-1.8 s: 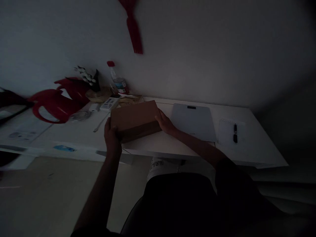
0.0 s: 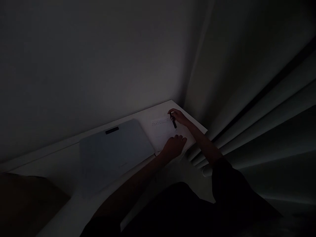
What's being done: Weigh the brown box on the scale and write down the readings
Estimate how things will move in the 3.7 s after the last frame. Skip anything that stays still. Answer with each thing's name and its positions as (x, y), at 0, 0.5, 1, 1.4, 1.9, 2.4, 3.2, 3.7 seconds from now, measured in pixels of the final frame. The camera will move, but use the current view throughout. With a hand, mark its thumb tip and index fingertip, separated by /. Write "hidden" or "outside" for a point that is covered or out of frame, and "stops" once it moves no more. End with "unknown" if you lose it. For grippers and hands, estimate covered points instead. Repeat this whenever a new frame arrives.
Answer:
black pen: (173, 120) (182, 114) (181, 113) (179, 115) (180, 114) (181, 114) (172, 126) (170, 130)
left hand: (181, 144)/(183, 141) (176, 132)/(178, 129) (176, 134)/(177, 124) (176, 133)/(177, 126) (176, 134)/(177, 124) (177, 134)/(177, 124) (183, 138)/(186, 136) (135, 192)/(144, 183)
right hand: (171, 115)/(168, 115) (173, 112)/(173, 117) (172, 115)/(176, 118) (172, 116)/(175, 119) (172, 116)/(176, 119) (173, 116)/(176, 119) (170, 121)/(166, 119) (171, 125)/(166, 124)

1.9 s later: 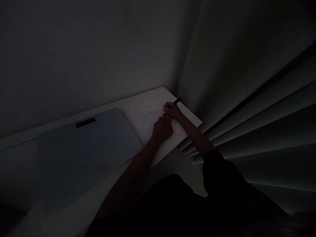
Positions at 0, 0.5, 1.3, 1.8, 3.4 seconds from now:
black pen: (173, 104) (174, 103) (163, 117) (162, 121) (162, 121)
left hand: (169, 126)/(170, 115) (169, 126)/(170, 116) (177, 132)/(180, 129) (119, 199)/(130, 187) unknown
right hand: (164, 106)/(168, 109) (165, 106)/(168, 109) (162, 112)/(157, 109) (163, 116)/(157, 115) outside

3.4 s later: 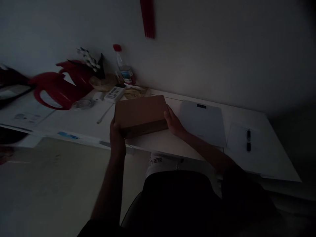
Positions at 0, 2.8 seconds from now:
brown cardboard box: (142, 116) (246, 113)
left hand: (118, 122)/(119, 115) (185, 108)/(184, 105)
right hand: (164, 111)/(164, 104) (249, 120)/(232, 115)

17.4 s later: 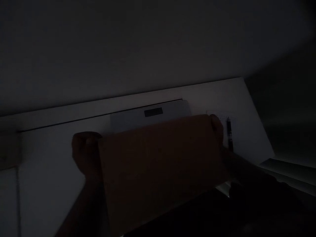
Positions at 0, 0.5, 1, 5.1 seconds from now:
brown cardboard box: (160, 168) (160, 168) (160, 168) outside
right hand: (212, 115)/(211, 129) (212, 114)/(210, 127) (215, 115)/(209, 126) (52, 223)/(53, 175)

